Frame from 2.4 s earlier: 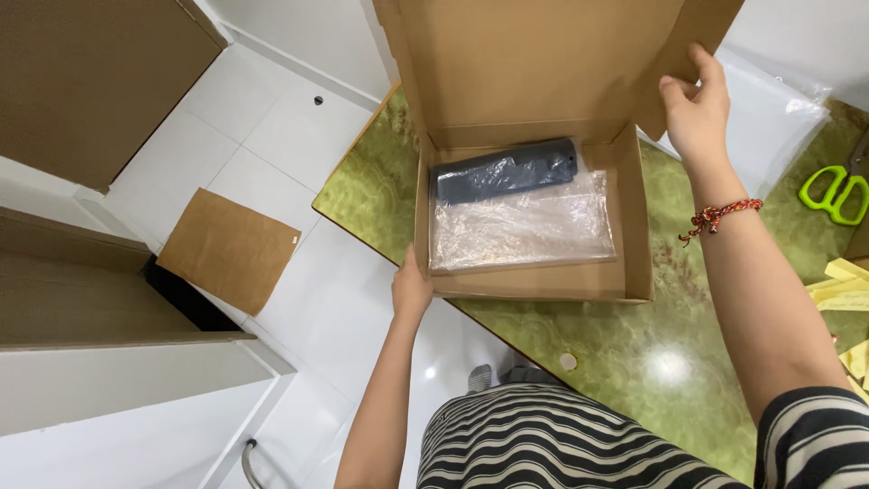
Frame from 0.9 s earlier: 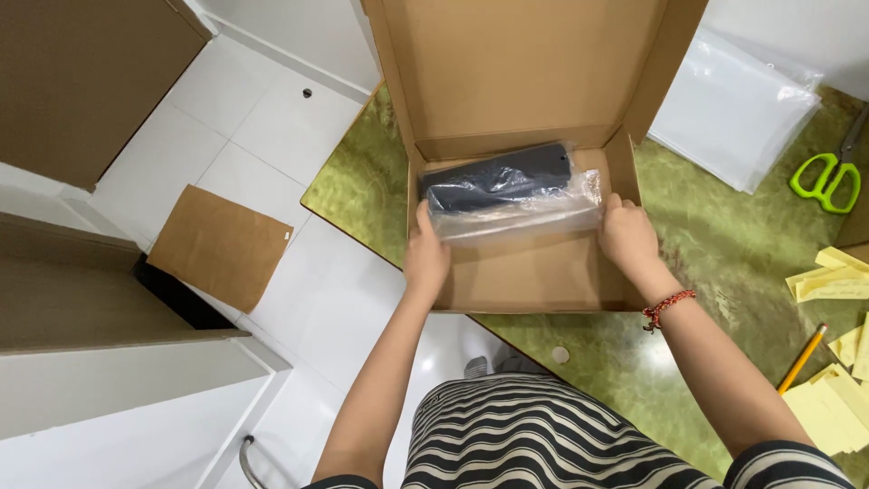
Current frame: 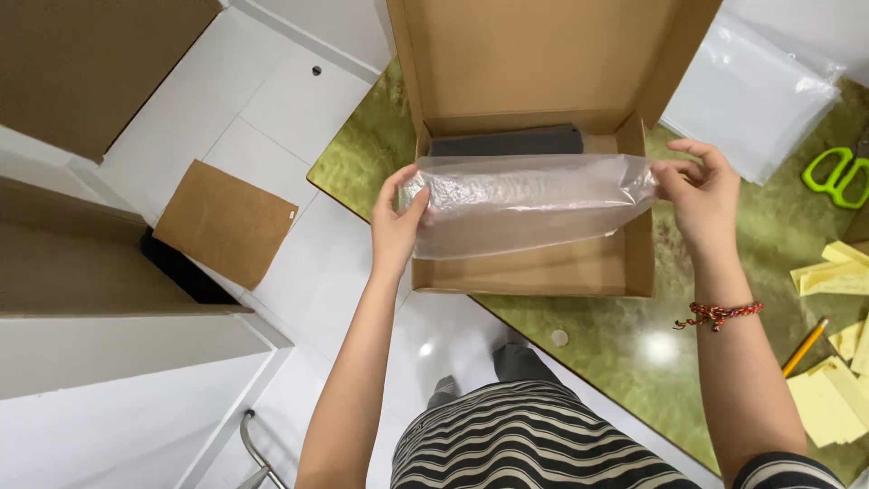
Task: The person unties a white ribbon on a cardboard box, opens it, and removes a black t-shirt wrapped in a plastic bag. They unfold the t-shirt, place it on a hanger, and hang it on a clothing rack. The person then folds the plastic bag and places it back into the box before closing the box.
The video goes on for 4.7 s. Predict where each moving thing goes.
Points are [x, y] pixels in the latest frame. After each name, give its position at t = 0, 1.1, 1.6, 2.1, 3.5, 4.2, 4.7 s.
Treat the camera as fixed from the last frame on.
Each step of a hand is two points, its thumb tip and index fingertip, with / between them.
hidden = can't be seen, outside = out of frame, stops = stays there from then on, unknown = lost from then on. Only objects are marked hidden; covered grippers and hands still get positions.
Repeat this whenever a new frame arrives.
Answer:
clear plastic zip bag: [527, 201] [488, 284] [488, 290] [485, 289] [497, 299] [514, 286] [516, 282]
left hand: [423, 190]/[416, 169] [470, 351]/[477, 333] [571, 399]/[572, 395] [574, 406]/[567, 406] [544, 395]/[536, 399] [405, 367]/[397, 371] [414, 364]/[447, 367]
right hand: [657, 164]/[669, 148] [575, 394]/[573, 401] [589, 391]/[585, 407] [589, 391]/[587, 404] [637, 383]/[643, 404] [666, 352]/[674, 374] [676, 359]/[676, 382]

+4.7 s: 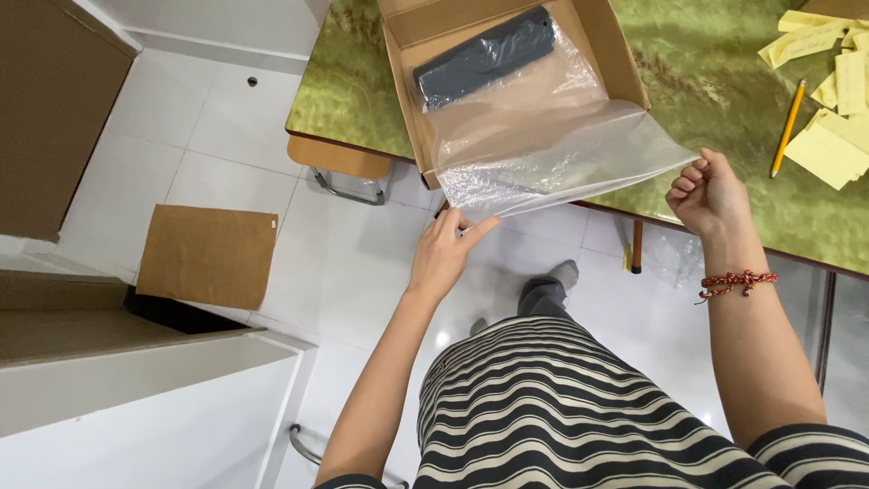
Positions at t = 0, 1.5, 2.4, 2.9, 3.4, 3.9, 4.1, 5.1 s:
clear plastic zip bag: [530, 136] [557, 114] [547, 136] [541, 127] [555, 119] [575, 64] [568, 57] [542, 87]
black printed t-shirt: [483, 58] [483, 58] [483, 58] [484, 27] outside outside outside outside
left hand: [461, 240]/[497, 217] [491, 168]/[502, 100] [453, 133]/[453, 135] [451, 117]/[452, 120] [396, 111]/[398, 105] [370, 21]/[368, 46] [358, 21]/[360, 46] [315, 126]/[320, 136]
right hand: [697, 149]/[705, 167] [575, 192]/[569, 184] [511, 86]/[513, 91] [480, 46]/[497, 73] [480, 18]/[489, 35] [513, 18]/[509, 25] [526, 10]/[515, 8] [554, 26]/[526, 22]

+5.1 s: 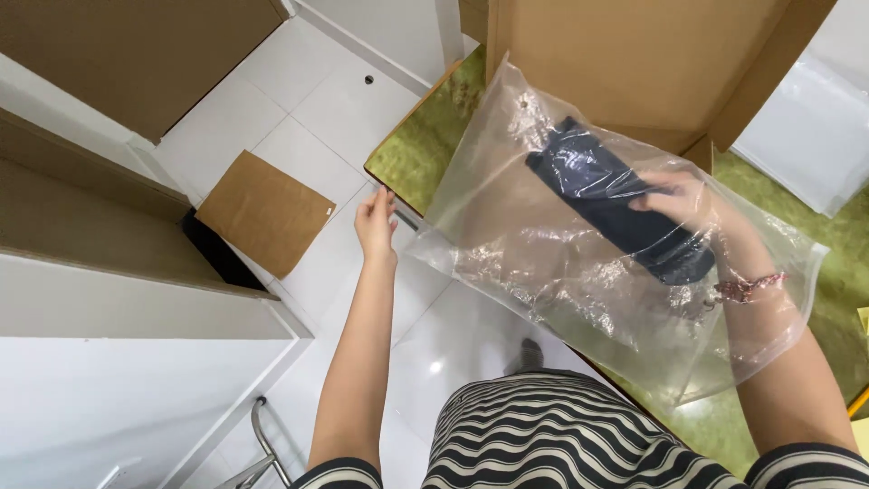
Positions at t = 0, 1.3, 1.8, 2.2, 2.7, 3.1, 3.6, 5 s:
clear plastic zip bag: [604, 244] [566, 224] [551, 239] [538, 254] stops
black printed t-shirt: [621, 201] [738, 212] [771, 224] [584, 249] [329, 332] [233, 376] [217, 392] [199, 405]
left hand: [381, 189]/[384, 196] [404, 145]/[410, 160] [397, 154]/[393, 146] [490, 203]/[492, 191] [365, 281]/[352, 263] [266, 308]/[304, 291] [313, 322]/[298, 322] [287, 328]/[291, 318]
right hand: [637, 202]/[613, 183] [735, 216]/[728, 198] [772, 226]/[780, 199] [596, 239]/[611, 211] [432, 274]/[434, 239] [317, 368]/[343, 318] [334, 379]/[332, 338] [336, 369]/[320, 337]

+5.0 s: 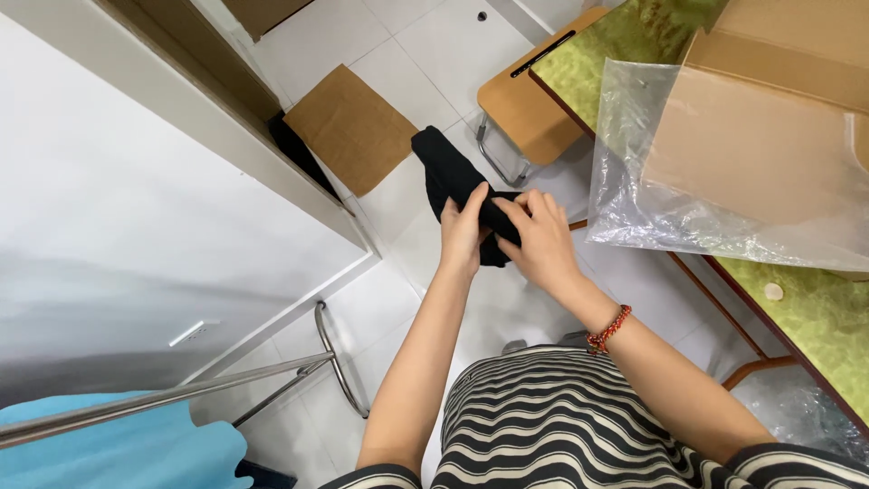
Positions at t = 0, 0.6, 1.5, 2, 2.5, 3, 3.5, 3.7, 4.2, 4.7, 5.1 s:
black printed t-shirt: [464, 193] [479, 188] [496, 199] [515, 187] [507, 209] [538, 242] [690, 339] [787, 420] outside hidden hidden
left hand: [494, 174]/[463, 183] [489, 183]/[469, 185] [479, 177]/[476, 179] [518, 183]/[497, 172] [484, 196]/[509, 190] [465, 204]/[481, 208] [619, 226]/[614, 243] [736, 281]/[731, 294] outside unknown
right hand: [503, 238]/[498, 202] [480, 238]/[489, 212] [491, 230]/[491, 206] [496, 229]/[496, 202] [500, 221]/[507, 203] [608, 231]/[600, 227] [822, 407]/[797, 352] outside outside unknown

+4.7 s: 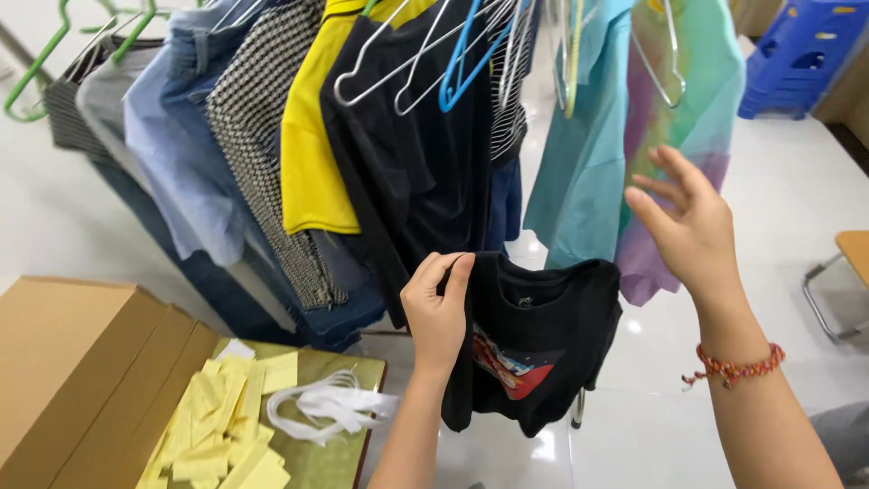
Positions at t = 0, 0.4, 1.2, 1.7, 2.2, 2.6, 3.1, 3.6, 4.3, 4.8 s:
black printed t-shirt: [530, 340] [475, 290] [524, 309] [597, 344] [575, 391] [530, 379] [511, 352] [504, 333] [560, 339] [587, 362]
silver wire hanger: [661, 54] [639, 31] [688, 123] [715, 246] [670, 298] [745, 311] [616, 269] [573, 290] [597, 292] [576, 309]
left hand: [467, 255]/[473, 263] [485, 207]/[491, 219] [567, 199]/[571, 213] [639, 262]/[642, 271] [635, 307]/[629, 314] [578, 310]/[573, 324] [533, 284]/[528, 302] [421, 257]/[435, 267] [477, 275]/[481, 279] [522, 308]/[523, 302]
right hand: [631, 195]/[662, 148] [623, 60]/[650, 31] [697, 206]/[695, 209] [728, 372]/[701, 370] [784, 343]/[745, 309] [814, 309]/[777, 329] [630, 243]/[616, 271] [629, 267]/[607, 292] [631, 261]/[606, 273] [582, 272]/[574, 282]

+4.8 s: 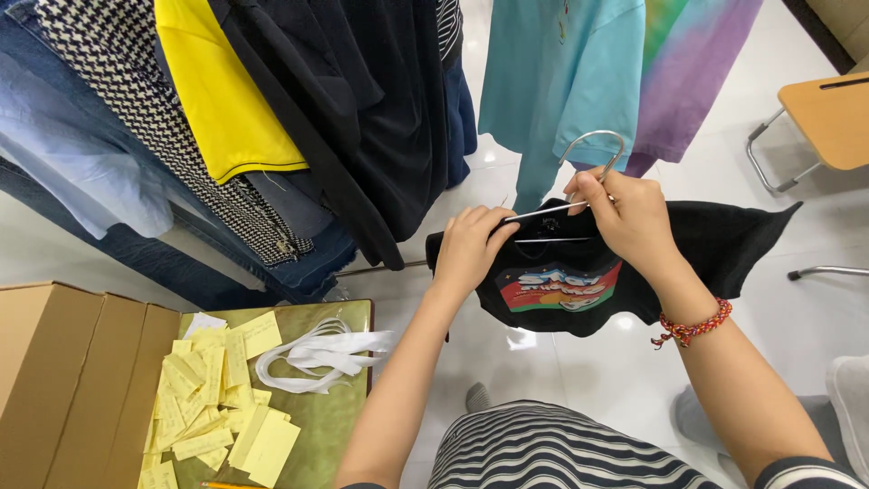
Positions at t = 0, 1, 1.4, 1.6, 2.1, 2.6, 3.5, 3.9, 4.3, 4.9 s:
black printed t-shirt: [591, 269] [623, 278] [716, 325] [737, 322] [682, 287] [670, 292] [608, 21] [579, 45] [534, 127] hidden
silver wire hanger: [577, 217] [616, 198] [769, 185] [774, 177] [758, 97] [754, 97] outside hidden hidden hidden
turquoise shirt: [563, 88] [563, 88] [563, 88] [563, 88] [563, 88] outside outside outside [493, 102] hidden
left hand: [514, 227]/[514, 219] [527, 176]/[529, 173] [664, 146]/[677, 141] [671, 137]/[681, 71] [588, 86]/[600, 67] [570, 50]/[547, 23] [536, 53]/[545, 38] [520, 77]/[518, 51] [392, 271]/[388, 260] outside
right hand: [579, 176]/[569, 189] [753, 296]/[711, 276] outside/[857, 349] outside/[856, 361] [861, 338]/[806, 292] [834, 304]/[787, 267] outside outside [390, 201]/[366, 182] outside

